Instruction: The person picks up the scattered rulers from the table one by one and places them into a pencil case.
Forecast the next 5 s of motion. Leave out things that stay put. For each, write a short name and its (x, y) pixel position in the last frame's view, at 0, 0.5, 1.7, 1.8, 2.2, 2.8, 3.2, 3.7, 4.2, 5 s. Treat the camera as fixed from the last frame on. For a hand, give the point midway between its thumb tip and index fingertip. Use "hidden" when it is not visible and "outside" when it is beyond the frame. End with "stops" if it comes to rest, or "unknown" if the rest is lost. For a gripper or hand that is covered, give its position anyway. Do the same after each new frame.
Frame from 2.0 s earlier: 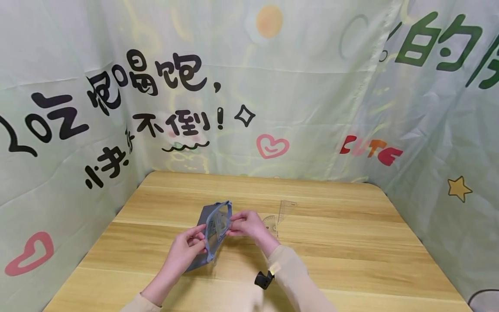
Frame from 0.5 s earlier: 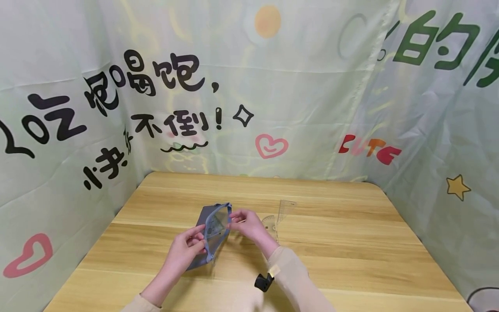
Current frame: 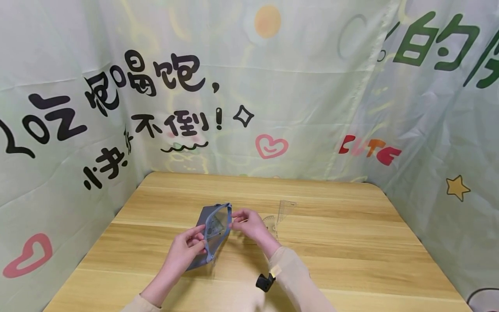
right hand: (234, 223) (239, 221) (251, 218) (252, 217) (258, 218) (268, 218) (271, 220) (275, 223) (272, 226) (271, 231)

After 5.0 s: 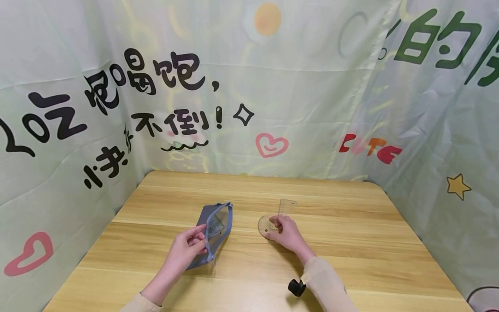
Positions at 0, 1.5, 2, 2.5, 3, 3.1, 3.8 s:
clear semicircular protractor: (267, 226) (262, 229) (262, 227) (261, 226) (261, 223) (261, 223) (255, 222)

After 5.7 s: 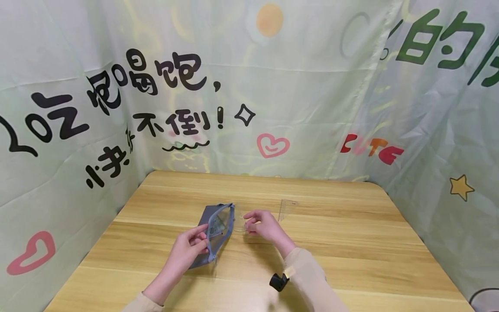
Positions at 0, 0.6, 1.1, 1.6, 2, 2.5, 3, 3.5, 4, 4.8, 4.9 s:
clear semicircular protractor: (238, 220) (233, 221) (231, 221) (226, 219) (221, 219) (217, 218) (215, 220) (213, 220) hidden hidden hidden
left hand: (212, 236) (209, 233) (208, 228) stops
right hand: (249, 224) (245, 224) (243, 223) (240, 221) (234, 220) (231, 218) (230, 221) (229, 218) (233, 217) (239, 216) (240, 216)

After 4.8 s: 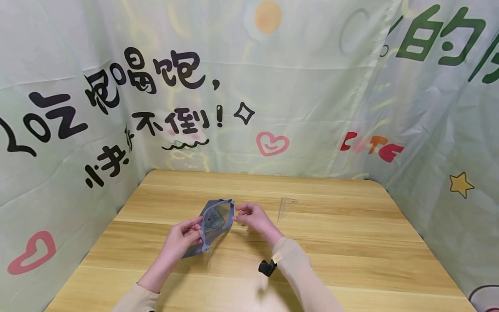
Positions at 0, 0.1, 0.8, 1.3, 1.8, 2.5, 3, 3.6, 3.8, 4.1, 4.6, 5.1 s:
right hand: (239, 215) (240, 215) (253, 206) (265, 204) (276, 201) (289, 201) (294, 202) stops

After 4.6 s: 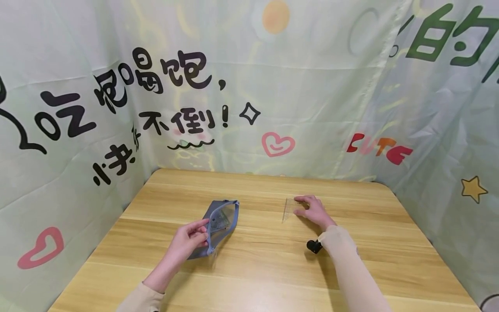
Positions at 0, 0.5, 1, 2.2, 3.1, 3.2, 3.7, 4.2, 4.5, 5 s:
clear triangular set square: (290, 207) (289, 207) (290, 206) (285, 206) (280, 206) (279, 206) (276, 210) (273, 213) (271, 214) (263, 216)
right hand: (299, 205) (299, 206) (301, 206) (297, 210) (293, 209) (292, 209) (287, 209) (284, 211) (282, 213) (276, 216)

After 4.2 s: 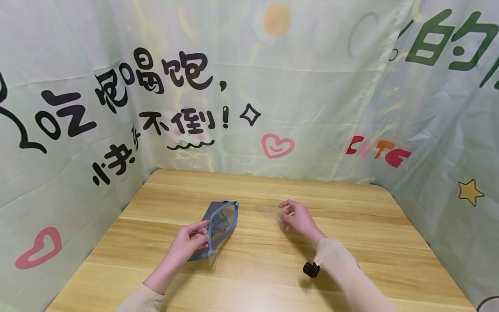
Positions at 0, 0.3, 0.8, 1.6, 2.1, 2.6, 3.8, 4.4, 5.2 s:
clear triangular set square: (273, 214) (270, 215) (263, 217) (252, 218) (244, 217) (236, 217) (226, 219) stops
right hand: (284, 212) (281, 214) (275, 217) (264, 219) (256, 216) (247, 216) (236, 216) (232, 214) (236, 212)

